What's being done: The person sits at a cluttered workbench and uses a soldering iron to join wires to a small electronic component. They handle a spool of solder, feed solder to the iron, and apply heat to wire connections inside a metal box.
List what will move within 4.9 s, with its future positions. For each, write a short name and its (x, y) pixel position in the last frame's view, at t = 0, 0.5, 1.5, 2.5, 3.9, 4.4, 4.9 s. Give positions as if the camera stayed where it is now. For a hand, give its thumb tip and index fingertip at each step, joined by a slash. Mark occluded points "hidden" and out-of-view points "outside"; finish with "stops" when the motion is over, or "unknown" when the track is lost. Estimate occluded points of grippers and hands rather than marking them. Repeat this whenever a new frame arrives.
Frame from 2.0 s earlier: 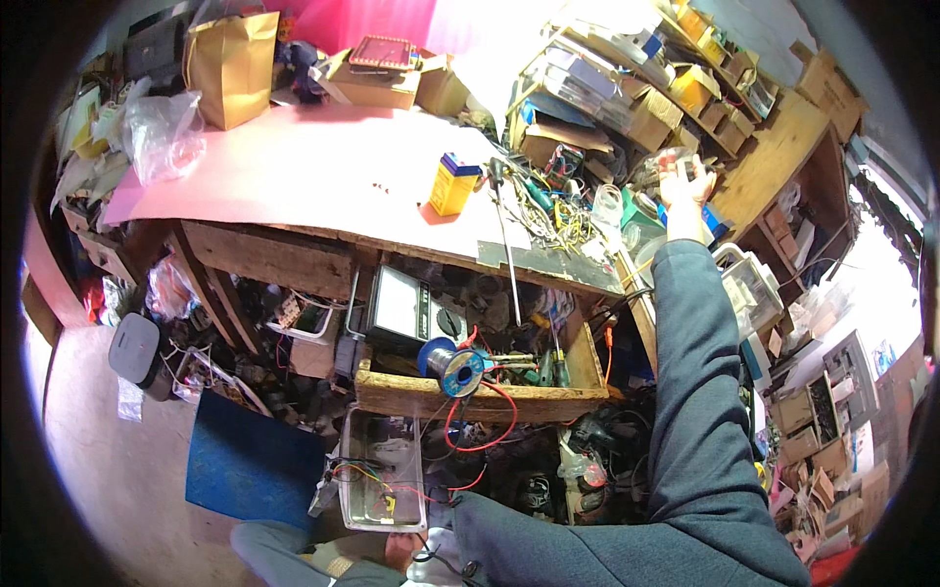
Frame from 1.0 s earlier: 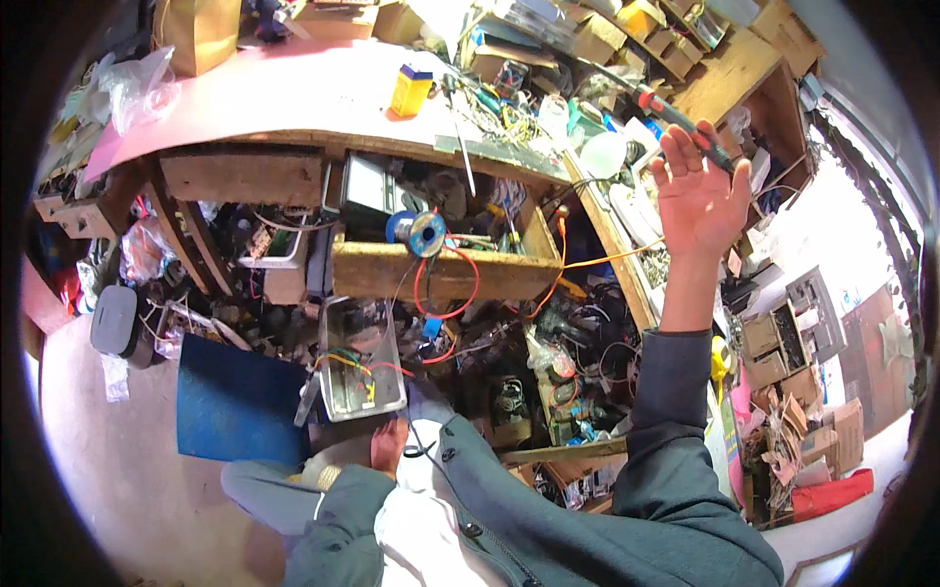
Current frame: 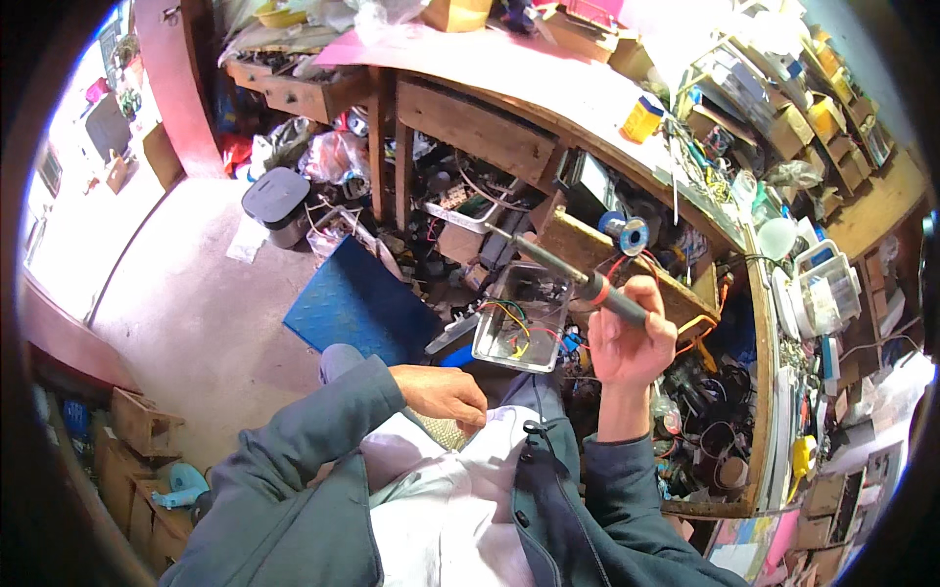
soldering iron with grey and orange handle: (593, 288) (553, 301) (539, 328) (525, 340) (525, 285) (520, 293) (512, 294)
left hand: (485, 423)/(477, 427) (545, 362)/(554, 343) (555, 352)/(556, 337) (533, 365)/(547, 343) (520, 297)/(527, 295) (515, 303)/(520, 301) (508, 305)/(511, 303)
right hand: (663, 315)/(633, 283) (603, 346)/(594, 319) (572, 384)/(560, 357) (544, 397)/(565, 377) (797, 394)/(798, 395) (788, 413)/(785, 406) (784, 415)/(782, 414)

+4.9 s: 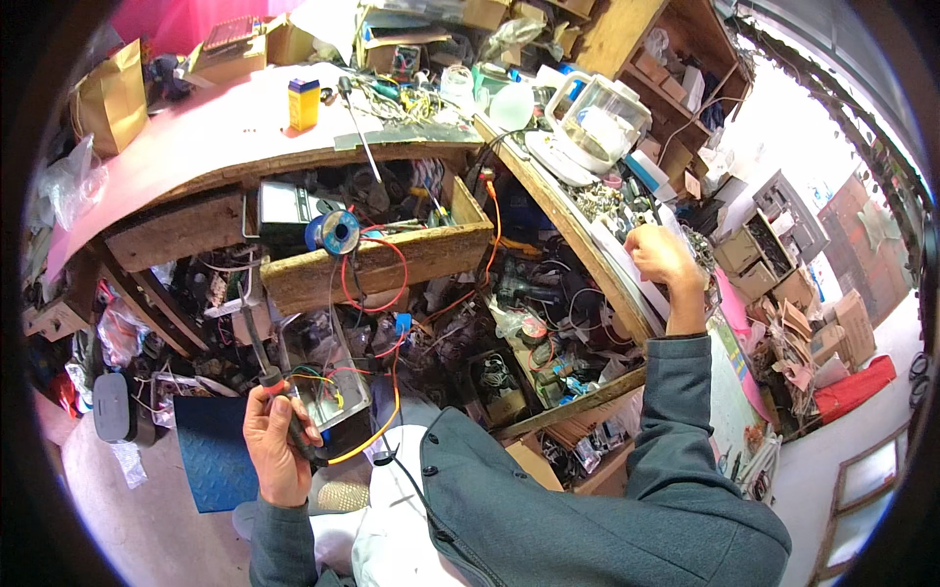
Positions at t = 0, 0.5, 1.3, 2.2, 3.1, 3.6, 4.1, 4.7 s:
soldering iron with grey and orange handle: (273, 382) (277, 383) (276, 385) (276, 386) (283, 387) (299, 397) (302, 401) (290, 408)
small flat metal blade: hidden hidden hidden hidden (656, 215) (507, 286) (440, 352) (347, 439)
left hand: (276, 397)/(281, 387) (281, 398)/(284, 387) (280, 401)/(283, 388) (280, 401)/(284, 392) (287, 402)/(290, 394) (321, 406)/(318, 402) (347, 417)/(337, 410) (330, 425)/(325, 420)
right hand: (631, 256)/(627, 255) (633, 266)/(631, 257) (641, 254)/(649, 245) (644, 246)/(648, 239) (659, 208)/(670, 204) (516, 259)/(518, 221) (339, 395)/(331, 346) (363, 419)/(340, 410)

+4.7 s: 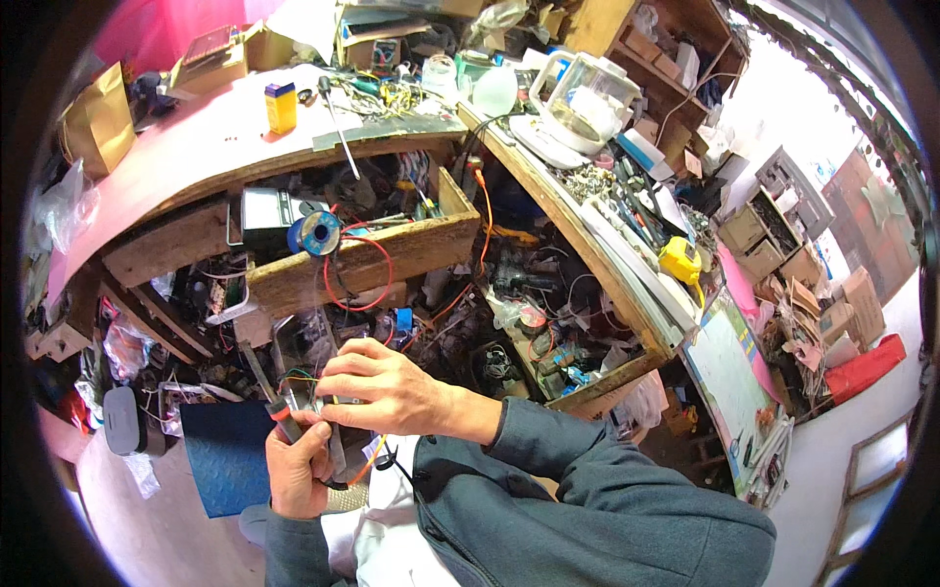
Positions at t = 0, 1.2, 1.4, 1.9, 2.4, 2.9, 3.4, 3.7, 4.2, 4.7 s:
soldering iron with grey and orange handle: (280, 411) (331, 403) (354, 394) (392, 378) (392, 380) (392, 386) (401, 376) (412, 382) stops
small flat metal blade: (335, 440) (314, 314) (348, 300) (399, 287) (419, 280) (423, 267) (438, 254) (441, 290) (432, 301) (439, 287)
left hand: (321, 426)/(316, 422) (327, 414)/(348, 414) (345, 397)/(369, 398) (382, 376)/(408, 384) (383, 382)/(408, 390) (380, 389)/(408, 394) (400, 386)/(409, 384) (420, 395)/(405, 382) stops
right hand: (350, 420)/(325, 412) (332, 318)/(334, 310) (369, 305)/(370, 299) (419, 292)/(422, 288) (431, 288)/(435, 285) (438, 279)/(445, 277) (455, 270)/(459, 263) (471, 299)/(473, 294) (454, 310)/(460, 305) (467, 299)/(469, 295)

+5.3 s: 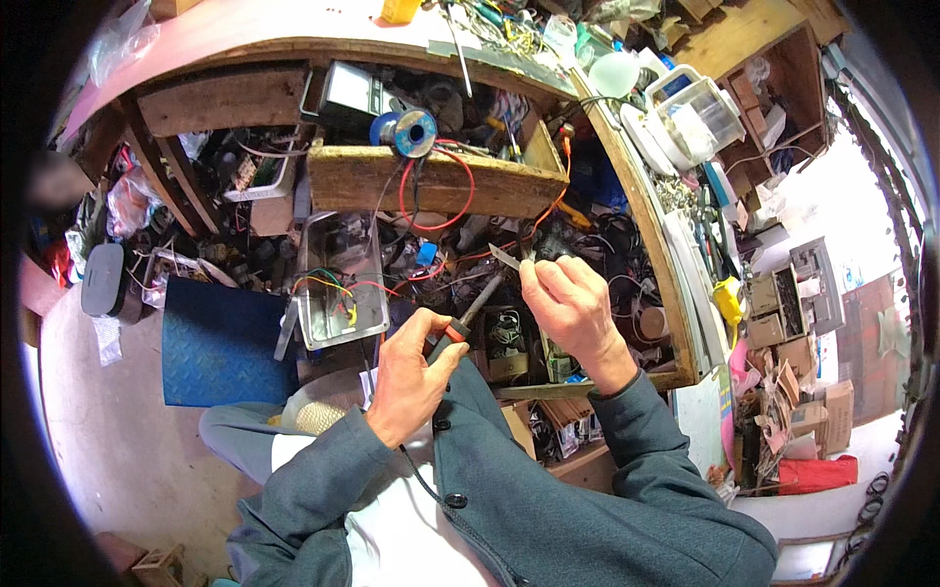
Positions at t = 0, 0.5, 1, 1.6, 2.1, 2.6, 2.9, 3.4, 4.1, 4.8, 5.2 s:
soldering iron with grey and orange handle: (455, 330) (456, 330) (454, 329) (461, 329) (455, 328) (456, 330) (456, 332) (458, 331) (423, 293) (328, 272) (290, 319)
small flat metal blade: (507, 258) (505, 261) (507, 258) (516, 248) (503, 264) (510, 266) (512, 263) (517, 259) (627, 233) (700, 225) hidden
left hand: (461, 347)/(450, 328) (462, 346)/(451, 328) (461, 344)/(450, 326) (461, 339)/(461, 335) (457, 341)/(453, 322) (458, 344)/(449, 323) (458, 346)/(451, 325) (458, 347)/(459, 332) (419, 309)/(423, 279) (319, 293)/(334, 262) (283, 330)/(296, 310)
right hand: (533, 289)/(528, 269) (535, 292)/(530, 275) (537, 281)/(529, 265) (541, 273)/(541, 263) (533, 280)/(528, 271) (536, 290)/(532, 279) (538, 292)/(536, 279) (534, 276)/(540, 277) (640, 237)/(643, 235) (703, 238)/(703, 245) (453, 286)/(456, 280)

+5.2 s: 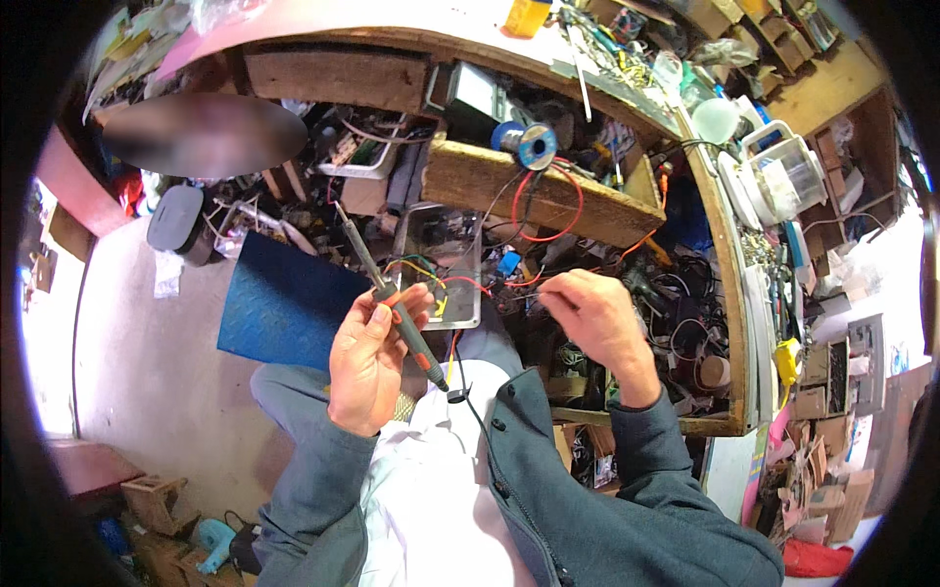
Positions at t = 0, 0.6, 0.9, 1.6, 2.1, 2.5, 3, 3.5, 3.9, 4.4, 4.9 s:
soldering iron with grey and orange handle: (388, 296) (446, 249) (495, 263) (523, 283) (543, 305) (545, 307) (528, 315) stops
strand of solder wire: (491, 203) (491, 203) (491, 203) (491, 203) (481, 242) (472, 228) (458, 221) stops
left hand: (379, 306)/(396, 289) (445, 265)/(454, 242) (458, 284)/(465, 250) (409, 312)/(406, 304) (422, 325)/(424, 320) (415, 287)/(419, 282) (401, 287)/(401, 275) (409, 299)/(408, 284) stops
right hand: (548, 298)/(552, 293) (494, 345)/(487, 310) (550, 276)/(525, 253) (569, 288)/(547, 274) (567, 291)/(560, 291) (565, 301)/(560, 296) (545, 335)/(548, 312) stops

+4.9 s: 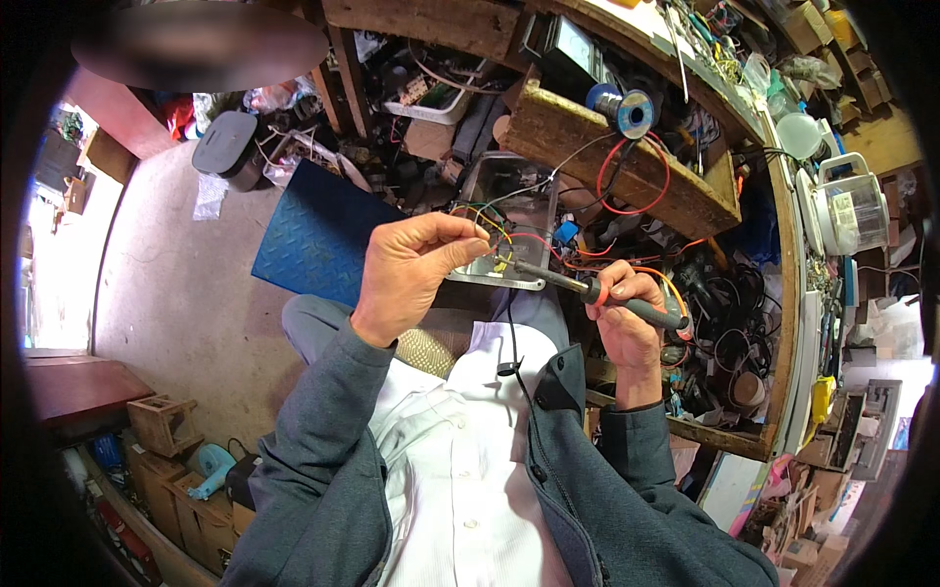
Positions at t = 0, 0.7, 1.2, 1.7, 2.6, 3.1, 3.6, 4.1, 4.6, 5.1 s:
right hand: (609, 318)/(617, 294) (610, 318)/(618, 294) (609, 318)/(618, 293) (608, 318)/(619, 294) (608, 316)/(617, 292) (607, 316)/(615, 292) (606, 316)/(615, 292) (607, 318)/(615, 294) (613, 311)/(618, 284) (629, 270)/(622, 271)

